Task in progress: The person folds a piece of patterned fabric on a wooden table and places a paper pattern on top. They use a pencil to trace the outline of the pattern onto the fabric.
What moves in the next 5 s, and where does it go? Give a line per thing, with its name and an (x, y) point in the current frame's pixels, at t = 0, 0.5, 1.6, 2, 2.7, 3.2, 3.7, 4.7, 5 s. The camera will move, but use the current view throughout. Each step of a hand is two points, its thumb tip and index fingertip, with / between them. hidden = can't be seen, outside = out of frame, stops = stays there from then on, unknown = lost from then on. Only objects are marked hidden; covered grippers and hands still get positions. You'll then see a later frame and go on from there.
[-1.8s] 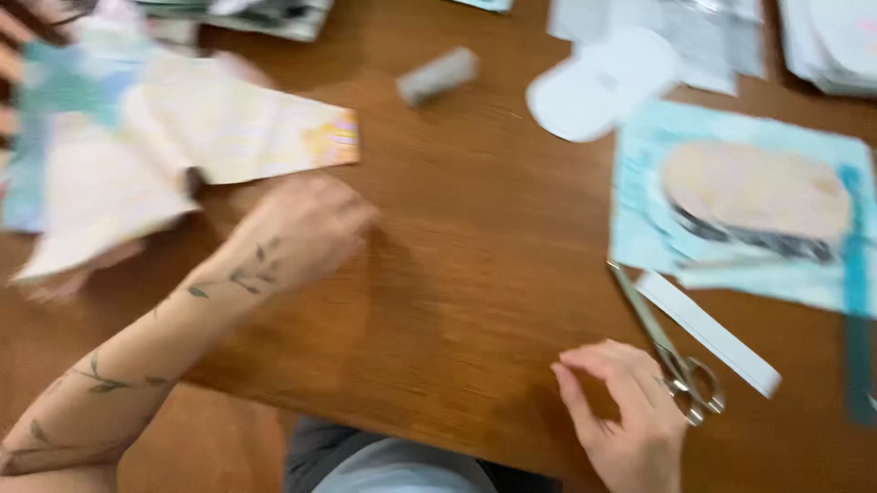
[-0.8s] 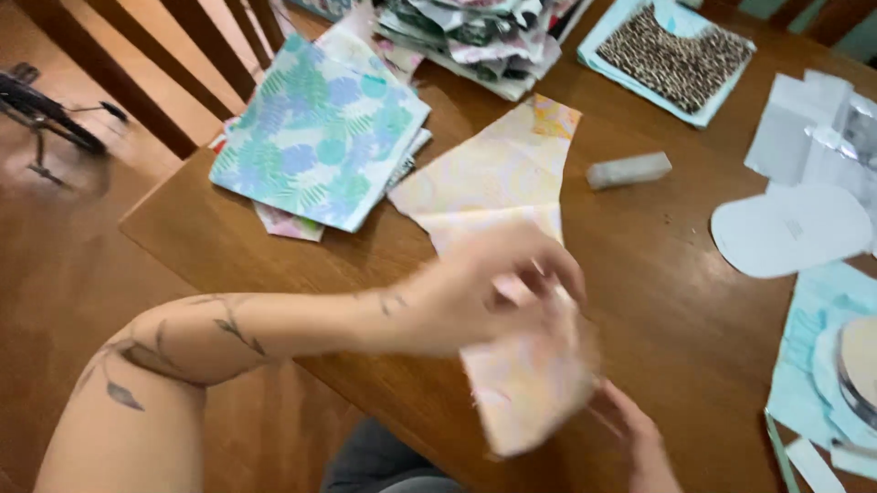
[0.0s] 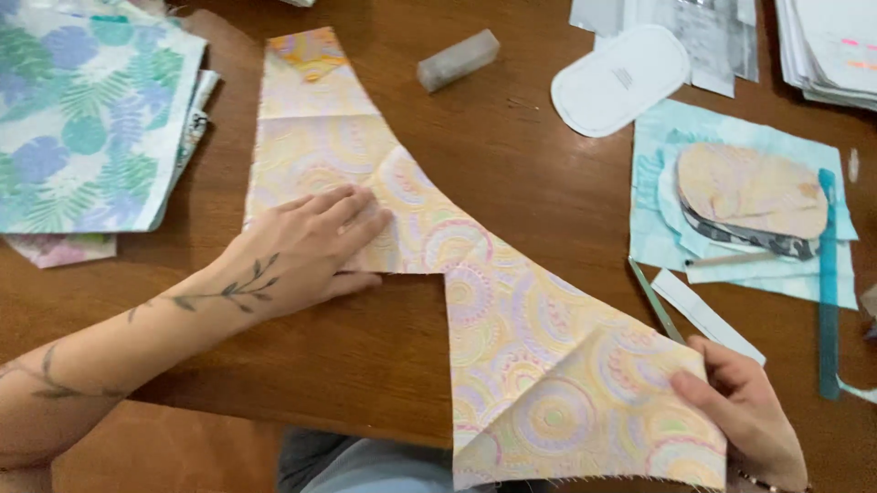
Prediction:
pastel paisley fabric piece: (466, 267) (483, 292) (450, 289) (432, 317) (281, 245) (443, 346) (438, 315) (410, 291) (403, 283)
left hand: (377, 283)/(385, 213) (447, 343)/(484, 295) (436, 309)/(417, 259) (373, 292)/(393, 274) unknown
right hand: (674, 379)/(686, 390) (606, 355)/(618, 363) (590, 355)/(596, 336) (552, 346)/(557, 333) (495, 340)/(507, 328) (579, 393)/(595, 362) (587, 351)/(586, 358) (583, 355)/(591, 336) (597, 335)/(596, 321)

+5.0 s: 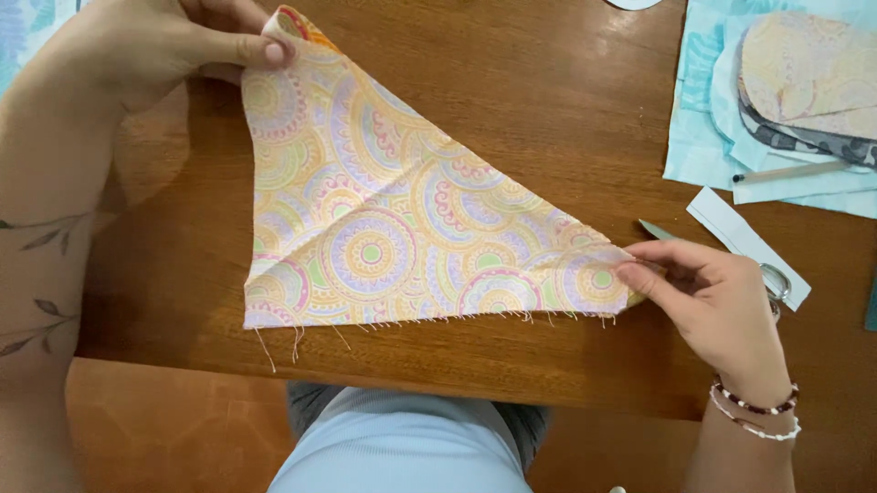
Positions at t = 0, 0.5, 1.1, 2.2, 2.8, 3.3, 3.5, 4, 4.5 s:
pastel paisley fabric piece: (384, 212) (384, 221) (385, 233) (393, 155) (423, 223) (440, 229) (467, 257) (511, 261) (501, 213)
left hand: (285, 58)/(288, 51) (271, 70)/(256, 45) (303, 76)/(291, 61) unknown
right hand: (622, 274)/(622, 258) (614, 291)/(619, 257) (596, 283)/(603, 268) (755, 242)/(751, 255) (583, 384)/(581, 341) (521, 266)/(551, 194) (540, 269)/(564, 204) (530, 171)/(556, 114) (829, 92)/(840, 84)

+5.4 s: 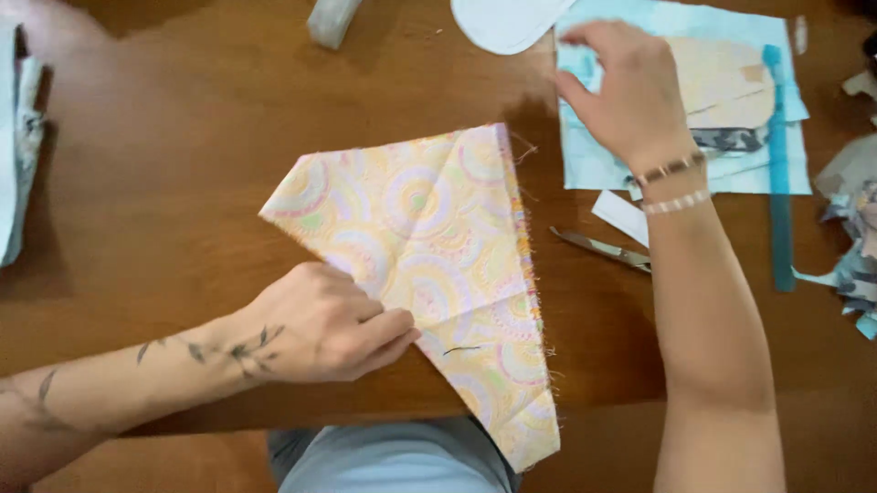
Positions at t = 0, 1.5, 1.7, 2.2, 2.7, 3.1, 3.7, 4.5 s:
pastel paisley fabric piece: (438, 253) (415, 278) (415, 278) (415, 278) (412, 267) (394, 245) (382, 222) (386, 208)
oval white paper pattern: (507, 21) (395, 194) (396, 193) (397, 196) (391, 207) (393, 207) (398, 213) (406, 209)
left hand: (411, 326)/(379, 325) (312, 216)/(306, 194) (301, 203)/(301, 183) (338, 241)/(330, 214) (352, 252)/(348, 187) (344, 238)/(328, 167) (353, 210)/(322, 145) (408, 260)/(403, 167)
right hand: (549, 77)/(561, 43) (413, 269)/(410, 215) (416, 268)/(406, 223) (410, 266)/(409, 236) (434, 279)/(415, 250) (427, 309)/(412, 262) (446, 317)/(414, 279) (447, 312)/(419, 265)

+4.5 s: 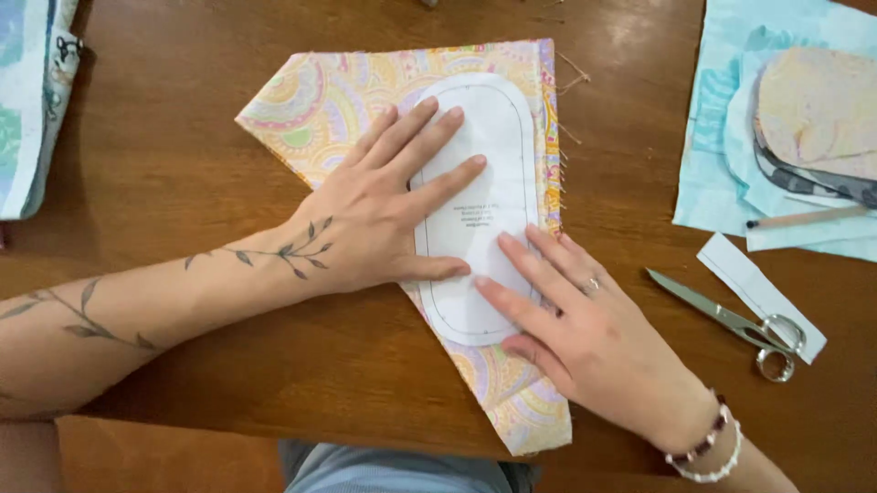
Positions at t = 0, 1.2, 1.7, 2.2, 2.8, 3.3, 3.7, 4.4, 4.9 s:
pastel paisley fabric piece: (452, 205) (442, 194) (442, 194) (442, 194) (442, 194) (438, 196) (397, 227) (397, 234) (408, 235)
oval white paper pattern: (474, 208) (470, 202) (469, 203) (471, 201) (474, 200) (460, 196) (409, 209) (403, 231) (385, 240)
left hand: (467, 271)/(483, 160) (460, 303)/(471, 150) (460, 302)/(473, 154) (460, 301)/(479, 154) (462, 301)/(479, 154) (461, 298)/(458, 144) (415, 262)/(415, 153) (378, 269)/(410, 210) (365, 317)/(381, 245)
right hand: (502, 341)/(482, 282) (504, 367)/(499, 320) (507, 357)/(496, 318) (510, 355)/(499, 316) (543, 296)/(542, 275) (475, 369)/(472, 293) (479, 368)/(480, 270) (529, 352)/(523, 265) (536, 350)/(537, 270)

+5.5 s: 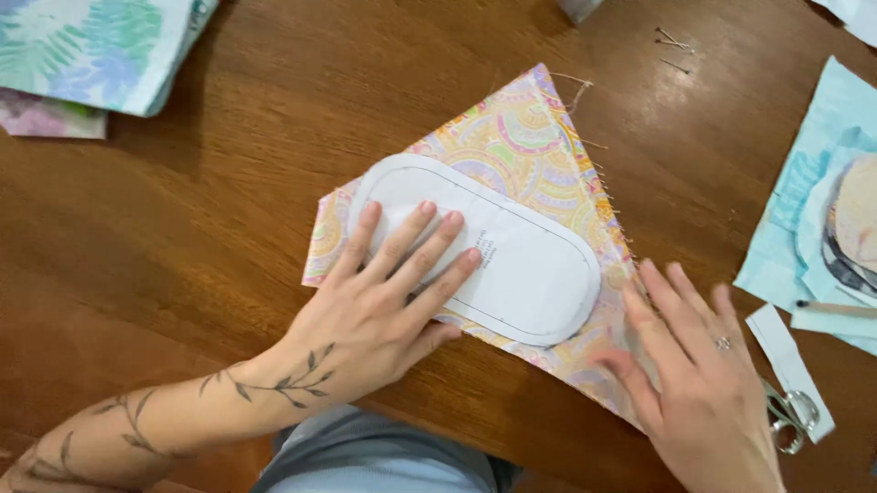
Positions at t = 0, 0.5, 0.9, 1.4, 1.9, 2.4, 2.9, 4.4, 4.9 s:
oval white paper pattern: (474, 248) (479, 259) (490, 267) (487, 266) (484, 260) (485, 260) (487, 260) (473, 258) (474, 259)
left hand: (462, 332)/(475, 254) (459, 321)/(468, 263) (456, 325)/(472, 266) (460, 318)/(479, 265) (456, 316)/(472, 259) (464, 360)/(501, 291) (462, 357)/(503, 294) (376, 267)/(417, 249) (374, 263)/(409, 241)
right hand: (598, 357)/(622, 293) (521, 352)/(523, 296) (521, 360)/(530, 300) (572, 316)/(566, 286) (555, 327)/(560, 277) (718, 338)/(710, 261) (876, 337)/(820, 296) (516, 332)/(523, 281) (516, 333)/(525, 281)

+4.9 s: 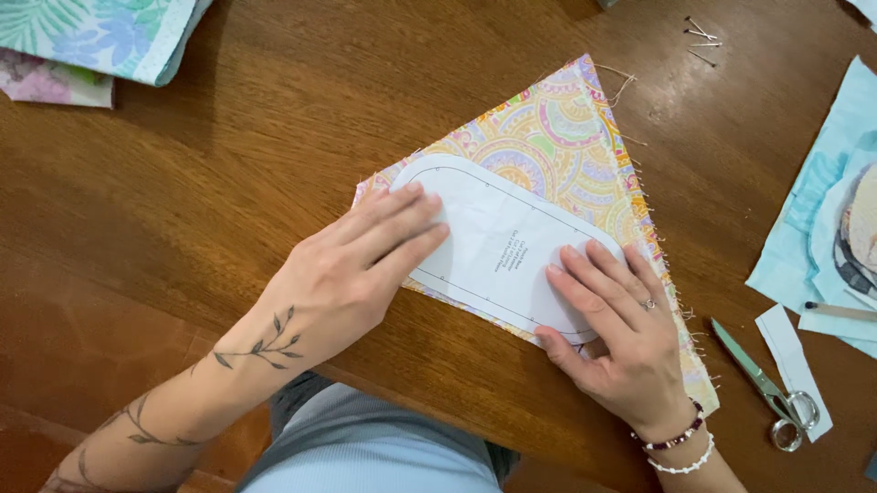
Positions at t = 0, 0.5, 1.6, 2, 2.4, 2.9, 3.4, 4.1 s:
oval white paper pattern: (504, 249) (503, 249) (508, 244) (514, 243) (524, 249) (522, 248) (515, 248) (527, 252)
left hand: (404, 251)/(441, 229) (422, 221)/(408, 183) (534, 403)/(576, 292) (535, 403)/(577, 291) (538, 401)/(579, 295) (537, 403)/(584, 295) (538, 405)/(582, 298) (509, 414)/(588, 299)
right hand: (539, 325)/(552, 273) (539, 322)/(552, 274) (852, 317)/(826, 292) outside (605, 369)/(633, 292) (596, 367)/(624, 299) (616, 353)/(612, 346) (602, 329)/(613, 293)

